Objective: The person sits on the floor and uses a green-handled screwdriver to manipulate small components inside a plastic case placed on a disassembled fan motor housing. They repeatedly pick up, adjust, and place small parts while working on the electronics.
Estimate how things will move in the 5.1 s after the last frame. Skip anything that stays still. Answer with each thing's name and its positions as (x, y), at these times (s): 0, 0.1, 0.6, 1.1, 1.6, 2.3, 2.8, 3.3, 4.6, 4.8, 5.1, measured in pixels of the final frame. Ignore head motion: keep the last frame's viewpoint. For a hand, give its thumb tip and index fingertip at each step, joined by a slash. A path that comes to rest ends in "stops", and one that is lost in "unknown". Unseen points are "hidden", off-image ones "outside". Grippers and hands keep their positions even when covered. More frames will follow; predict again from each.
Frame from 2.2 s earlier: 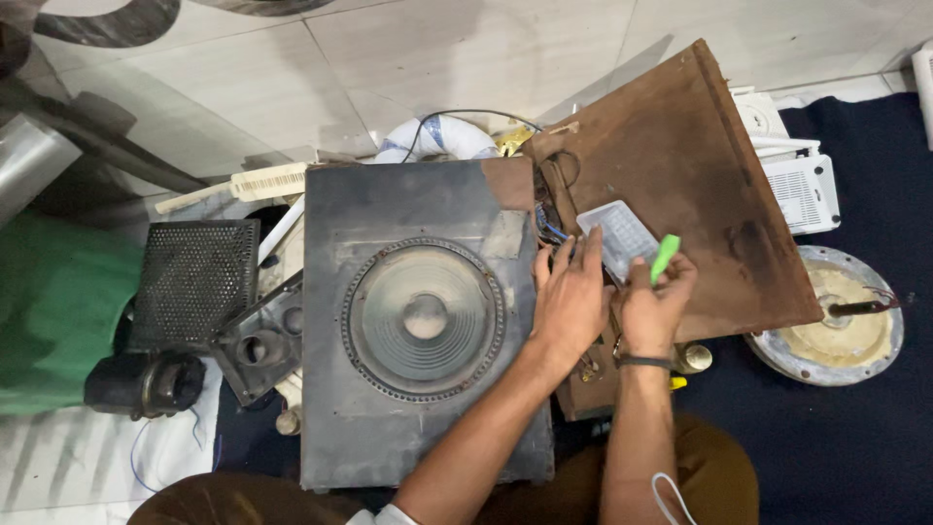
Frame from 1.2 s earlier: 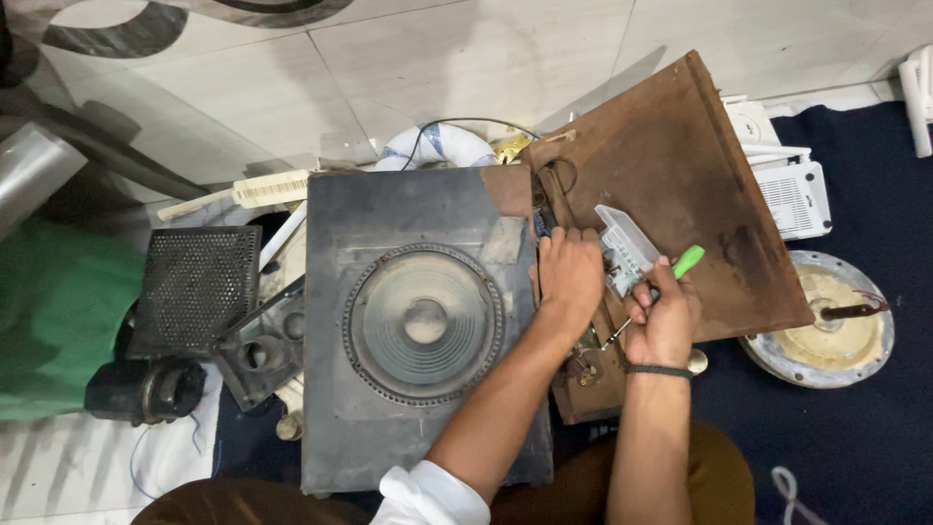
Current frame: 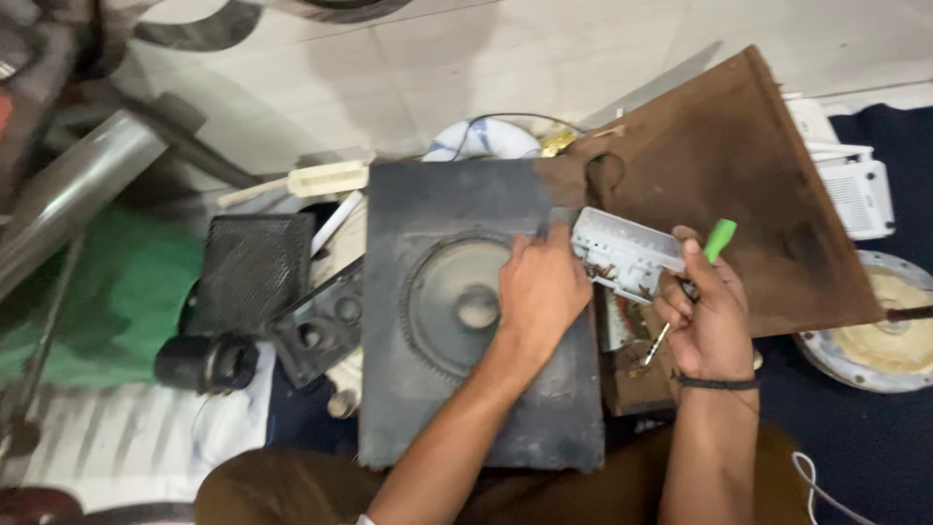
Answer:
green-handled screwdriver: (695, 283) (652, 284) (525, 305) (520, 317) (546, 293) (556, 272) (571, 283) (556, 294) (507, 319) (550, 304) (560, 306)
clear plastic hinged case: (627, 257) (580, 266) (466, 305) (456, 319) (483, 305) (490, 281) (493, 285) (493, 276) stops
left hand: (571, 261)/(562, 248) (526, 273)/(516, 259) (420, 313)/(407, 319) (404, 340)/(388, 310) (443, 321)/(432, 271) (449, 313)/(433, 259) (452, 314)/(443, 266) (448, 317)/(455, 268) (449, 309)/(453, 268) (449, 309)/(455, 272) (436, 300)/(444, 261)
right hand: (693, 246)/(676, 238) (644, 250)/(626, 241) (498, 298)/(495, 274) (501, 294)/(492, 313) (528, 273)/(515, 286) (525, 262)/(537, 262) (544, 266)/(563, 251) (525, 295)/(528, 285) (493, 323)/(496, 310) (517, 307)/(528, 300) (528, 317)/(537, 305)

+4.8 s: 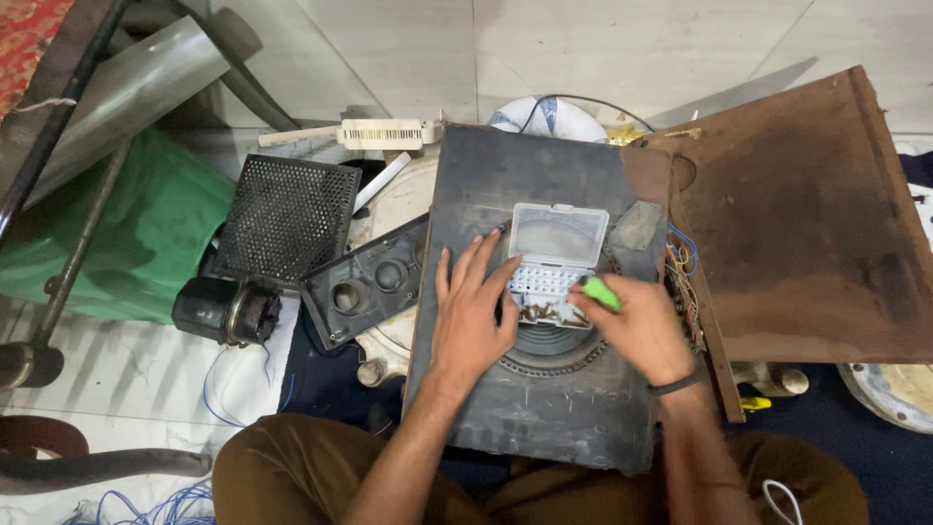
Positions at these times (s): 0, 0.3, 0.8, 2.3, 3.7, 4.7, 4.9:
green-handled screwdriver: (609, 300) (621, 303) (590, 311) (616, 336) stops
left hand: (505, 297)/(515, 259) (494, 286)/(506, 246) (429, 273)/(430, 232) (570, 361)/(569, 336) (557, 368)/(566, 358) (582, 380)/(577, 361) (579, 380)/(577, 359)
right hand: (574, 300)/(584, 295) (587, 312)/(595, 300) (573, 321)/(589, 311) (587, 355)/(597, 351) (581, 356)/(581, 350) (584, 362)/(586, 356) (587, 356)/(590, 361)

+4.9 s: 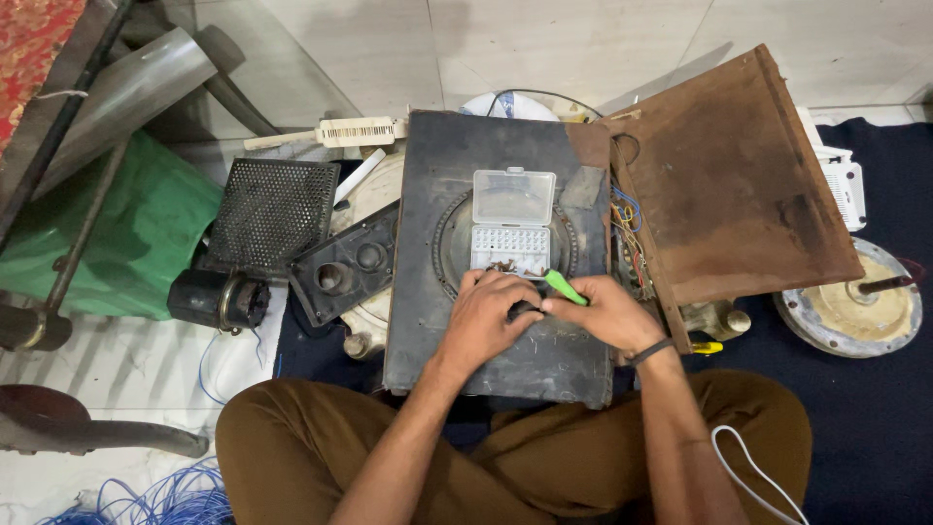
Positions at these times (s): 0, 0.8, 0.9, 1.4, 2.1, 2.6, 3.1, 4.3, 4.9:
green-handled screwdriver: (571, 292) (598, 263) (597, 263) (584, 268) (557, 281) (559, 281) (556, 287) (559, 274) (551, 277)
right hand: (549, 307)/(553, 314) (593, 255)/(579, 269) (589, 257)/(576, 272) (571, 264)/(561, 272) (535, 295)/(536, 281) (534, 292)/(544, 278) (527, 282)/(559, 284) (543, 297)/(550, 290) (549, 283)/(535, 273)

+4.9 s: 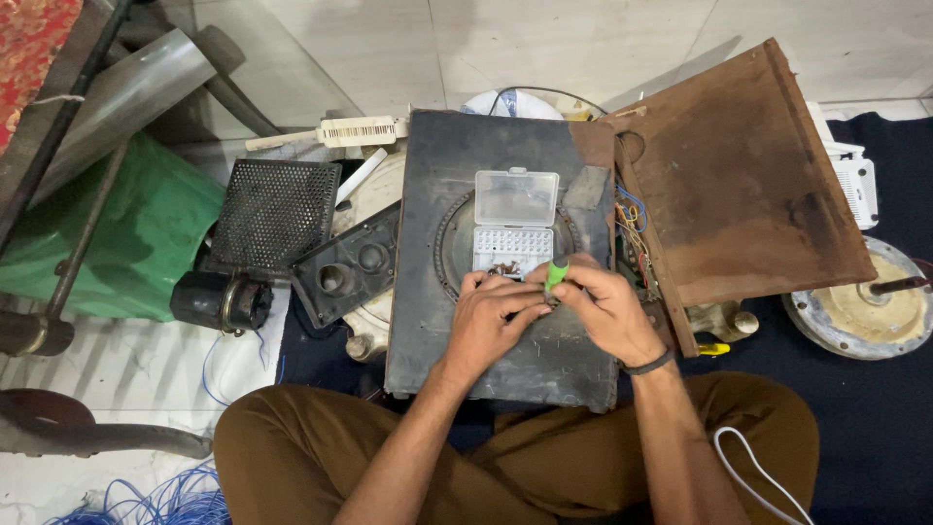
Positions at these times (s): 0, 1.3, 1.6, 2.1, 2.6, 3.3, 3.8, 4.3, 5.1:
right hand: (552, 289)/(537, 279) (555, 295)/(546, 281) (550, 291)/(571, 284) (560, 295)/(541, 275) (550, 296)/(552, 281) (559, 291)/(544, 274) (551, 293)/(556, 271) (563, 278)/(560, 252) (557, 279)/(558, 246)

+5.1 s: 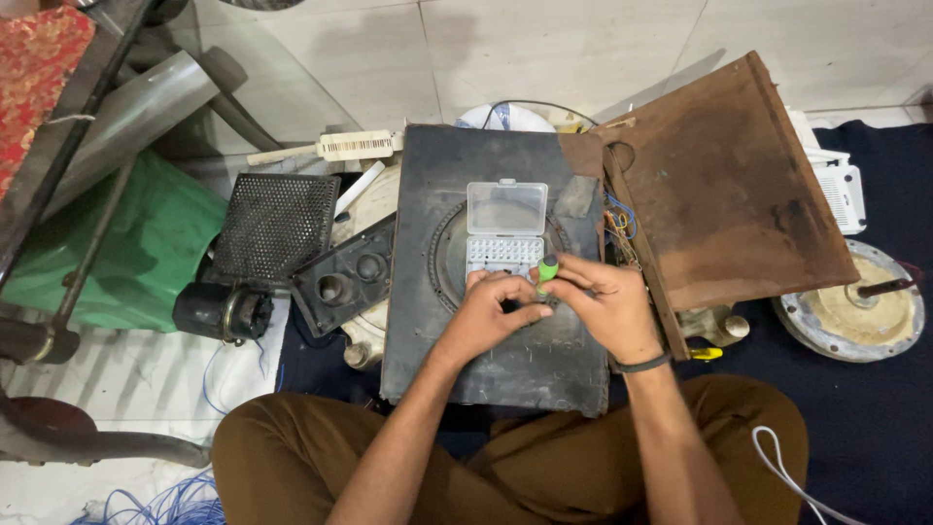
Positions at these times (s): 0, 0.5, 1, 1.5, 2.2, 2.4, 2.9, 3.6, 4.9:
left hand: (546, 317)/(534, 309) (545, 316)/(531, 313) (544, 317)/(540, 310) (544, 320)/(534, 297) (543, 311)/(533, 308) (546, 312)/(538, 307) (544, 312)/(543, 304) (554, 301)/(546, 274) (553, 299)/(543, 273)
right hand: (552, 285)/(552, 253) (553, 286)/(535, 254) (548, 286)/(548, 255) (552, 284)/(540, 257) (551, 294)/(536, 258) (539, 292)/(525, 280) (542, 284)/(549, 271) (559, 277)/(544, 257) (550, 287)/(537, 263)

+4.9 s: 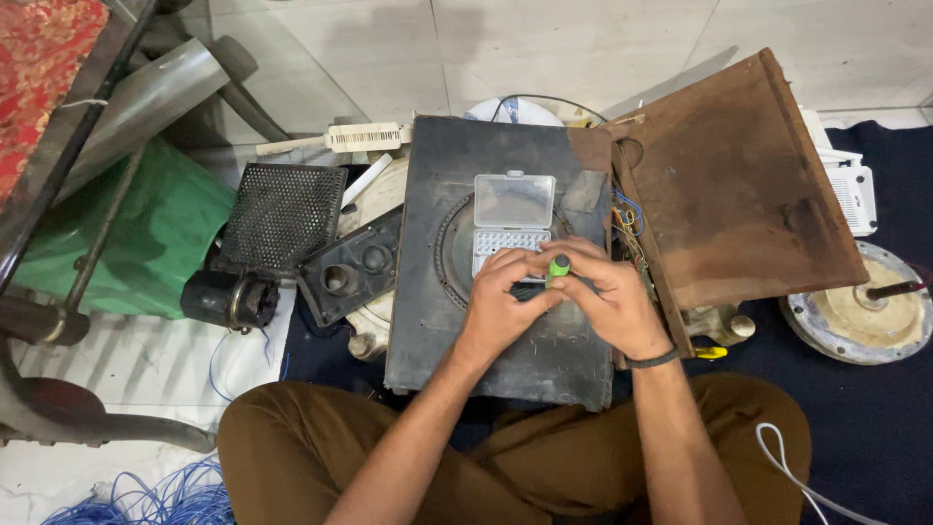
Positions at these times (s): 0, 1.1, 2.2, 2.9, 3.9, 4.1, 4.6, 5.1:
left hand: (559, 296)/(549, 270) (557, 283)/(548, 269) (555, 290)/(546, 269) (553, 291)/(547, 282) (555, 302)/(556, 285) (558, 303)/(563, 286) (560, 295)/(554, 281) (560, 304)/(561, 287)
right hand: (556, 283)/(543, 260) (551, 278)/(558, 250) (548, 292)/(539, 252) (544, 287)/(567, 267) (546, 302)/(538, 274) (552, 298)/(555, 275) (554, 293)/(546, 264) (554, 300)/(560, 282)

